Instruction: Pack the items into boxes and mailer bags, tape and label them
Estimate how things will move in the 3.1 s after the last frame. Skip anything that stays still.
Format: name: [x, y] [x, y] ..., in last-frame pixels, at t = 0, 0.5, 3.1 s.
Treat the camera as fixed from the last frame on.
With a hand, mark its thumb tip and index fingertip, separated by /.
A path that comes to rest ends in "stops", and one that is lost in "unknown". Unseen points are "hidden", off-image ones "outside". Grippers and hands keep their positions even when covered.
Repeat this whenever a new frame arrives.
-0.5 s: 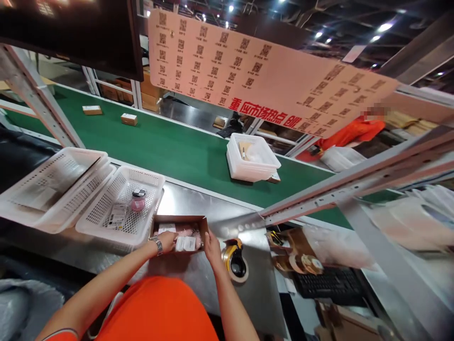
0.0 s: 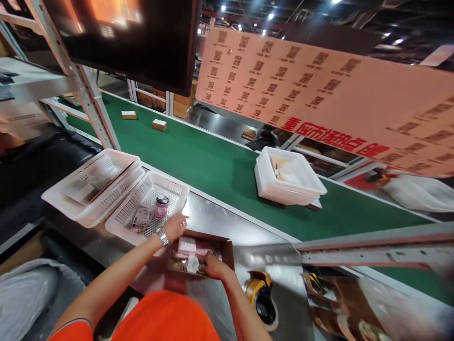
brown cardboard box: [201, 255] [202, 257] [207, 279]
left hand: [184, 224]/[188, 220] [166, 210]/[166, 201] [198, 278]/[191, 248]
right hand: [200, 268]/[197, 260] [199, 266]/[195, 258] [226, 274]/[224, 264]

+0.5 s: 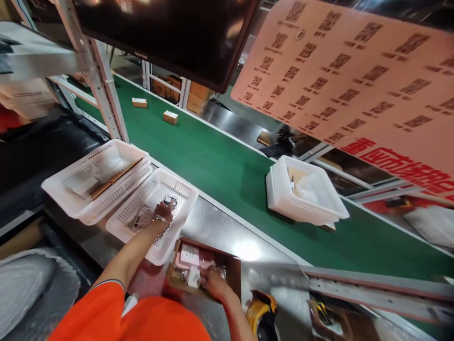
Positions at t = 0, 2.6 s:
brown cardboard box: [204, 271] [209, 299]
left hand: [171, 214]/[171, 203] [200, 296]/[194, 261]
right hand: [201, 281]/[197, 271] [232, 298]/[229, 284]

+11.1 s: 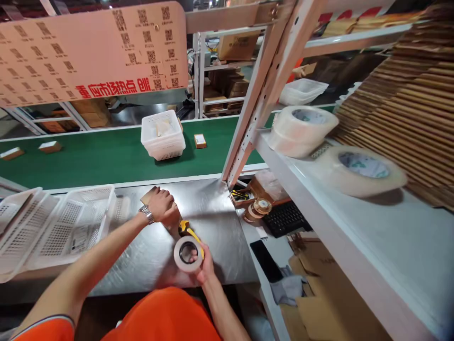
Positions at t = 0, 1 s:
brown cardboard box: [165, 212] [158, 232]
yellow tape dispenser: [189, 249] [215, 227]
left hand: [176, 208]/[172, 206] [139, 268]/[147, 264]
right hand: [198, 247]/[193, 247] [205, 235]/[209, 225]

